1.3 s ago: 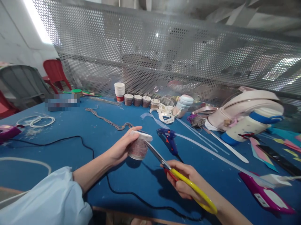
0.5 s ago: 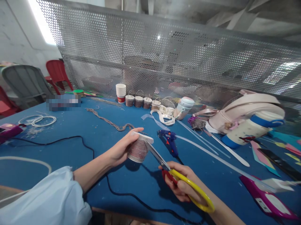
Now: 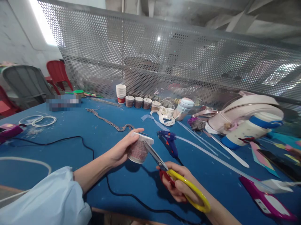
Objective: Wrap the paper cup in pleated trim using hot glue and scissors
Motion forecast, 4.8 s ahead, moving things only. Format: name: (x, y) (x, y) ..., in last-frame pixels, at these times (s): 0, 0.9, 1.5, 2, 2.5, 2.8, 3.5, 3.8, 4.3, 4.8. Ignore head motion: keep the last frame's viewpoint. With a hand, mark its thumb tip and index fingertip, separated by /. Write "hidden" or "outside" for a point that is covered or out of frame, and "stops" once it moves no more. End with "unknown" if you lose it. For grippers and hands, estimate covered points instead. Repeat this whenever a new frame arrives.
left hand: (140, 134)/(144, 130) (143, 148)/(142, 127) (144, 149)/(142, 125) (143, 146)/(139, 122) (144, 145)/(139, 123) (144, 145)/(139, 123) (144, 149)/(141, 125) (144, 149)/(142, 125) (144, 150)/(142, 126) (144, 152)/(143, 126)
right hand: (175, 182)/(157, 170) (176, 180)/(158, 172) (173, 184)/(156, 171) (174, 187)/(157, 169) (172, 187)/(155, 169) (173, 185)/(156, 168) (172, 184)/(156, 169) (172, 181)/(156, 169) (175, 180)/(158, 170) (180, 183)/(163, 172)

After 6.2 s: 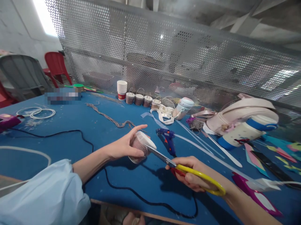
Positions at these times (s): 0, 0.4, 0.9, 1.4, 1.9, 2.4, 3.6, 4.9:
trim-wrapped paper cup: (141, 146) (140, 147) (140, 148) (140, 146) (138, 137) (136, 133) (138, 138) (136, 140)
yellow and red scissors: (181, 168) (178, 165) (179, 166) (182, 172) (184, 172) (170, 165) (177, 181) (194, 192)
left hand: (145, 155)/(147, 126) (145, 157)/(148, 127) (144, 159)/(149, 129) (142, 156)/(146, 127) (143, 141)/(138, 118) (139, 133)/(133, 117) (143, 151)/(142, 144) (129, 147)/(133, 138)
right hand: (185, 177)/(166, 170) (183, 174)/(165, 168) (184, 175)/(167, 170) (181, 186)/(170, 174) (179, 185)/(170, 165) (172, 166)/(159, 163) (181, 179)/(162, 180) (197, 193)/(174, 185)

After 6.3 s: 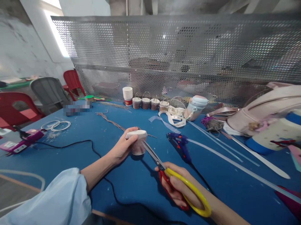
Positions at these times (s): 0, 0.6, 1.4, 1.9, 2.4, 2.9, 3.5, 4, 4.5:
trim-wrapped paper cup: (138, 142) (139, 144) (139, 145) (140, 148) (140, 148) (139, 148) (140, 150) stops
yellow and red scissors: (168, 174) (167, 171) (168, 173) (168, 174) (169, 173) (170, 172) (174, 172) stops
left hand: (138, 135)/(138, 130) (135, 134)/(138, 129) (137, 135)/(139, 129) (139, 138)/(141, 131) (139, 137)/(141, 130) (140, 139)/(141, 131) (138, 142)/(142, 131) stops
right hand: (169, 177)/(157, 172) (167, 170)/(155, 167) (168, 178)/(156, 171) (169, 180)/(156, 171) (169, 180)/(158, 171) (167, 179)/(160, 170) (171, 180)/(163, 171) (174, 177)/(162, 171) (174, 178)/(162, 172)

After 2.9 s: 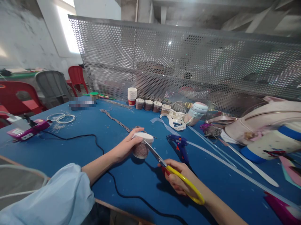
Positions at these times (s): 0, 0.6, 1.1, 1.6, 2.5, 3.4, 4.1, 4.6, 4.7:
trim-wrapped paper cup: (142, 146) (142, 147) (141, 148) (140, 148) (140, 151) (140, 154) (140, 150) (140, 147) (139, 146)
yellow and red scissors: (170, 169) (173, 169) (172, 167) (173, 168) (173, 169) (174, 170) (178, 178) (174, 168) (171, 163)
left hand: (143, 137)/(144, 130) (142, 139)/(145, 130) (141, 139)/(145, 130) (141, 140)/(146, 130) (141, 144)/(147, 132) (144, 149)/(149, 135) (142, 145)/(147, 131) (143, 140)/(145, 132) (142, 140)/(145, 131)
right hand: (167, 174)/(159, 167) (171, 176)/(163, 169) (174, 172)/(162, 169) (174, 173)/(162, 169) (175, 176)/(164, 171) (173, 179)/(165, 174) (177, 195)/(170, 174) (169, 178)/(164, 164) (165, 170)/(162, 162)

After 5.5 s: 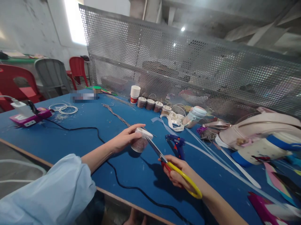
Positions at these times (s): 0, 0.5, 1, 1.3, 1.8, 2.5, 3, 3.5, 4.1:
yellow and red scissors: (170, 165) (164, 162) (164, 161) (164, 161) (165, 161) (169, 163) (171, 162) (172, 165) (172, 165)
left hand: (143, 134)/(146, 126) (143, 132)/(144, 124) (143, 133)/(145, 125) (144, 133)/(145, 125) (144, 134)/(146, 126) (143, 137)/(146, 126) (143, 139)/(147, 127) stops
right hand: (168, 171)/(160, 164) (162, 168)/(156, 162) (160, 166)/(155, 160) (161, 166)/(156, 161) (161, 166)/(156, 161) (166, 168)/(160, 164) (169, 166)/(162, 165) (171, 171)/(164, 168) (174, 169)/(162, 166)

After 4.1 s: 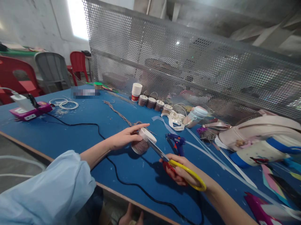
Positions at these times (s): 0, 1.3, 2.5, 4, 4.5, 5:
trim-wrapped paper cup: (142, 141) (142, 144) (140, 147) (144, 134) (147, 141) (146, 140)
yellow and red scissors: (173, 163) (173, 163) (174, 164) (165, 138) (161, 139) (160, 141)
left hand: (143, 138)/(149, 125) (143, 140)/(150, 127) (141, 145)/(151, 132) (144, 134)/(143, 121) (147, 139)/(147, 129) (147, 137)/(146, 130)
right hand: (175, 167)/(162, 164) (170, 169)/(163, 165) (173, 170)/(167, 169) (160, 133)/(159, 131) (153, 140)/(157, 133) (153, 144)/(157, 135)

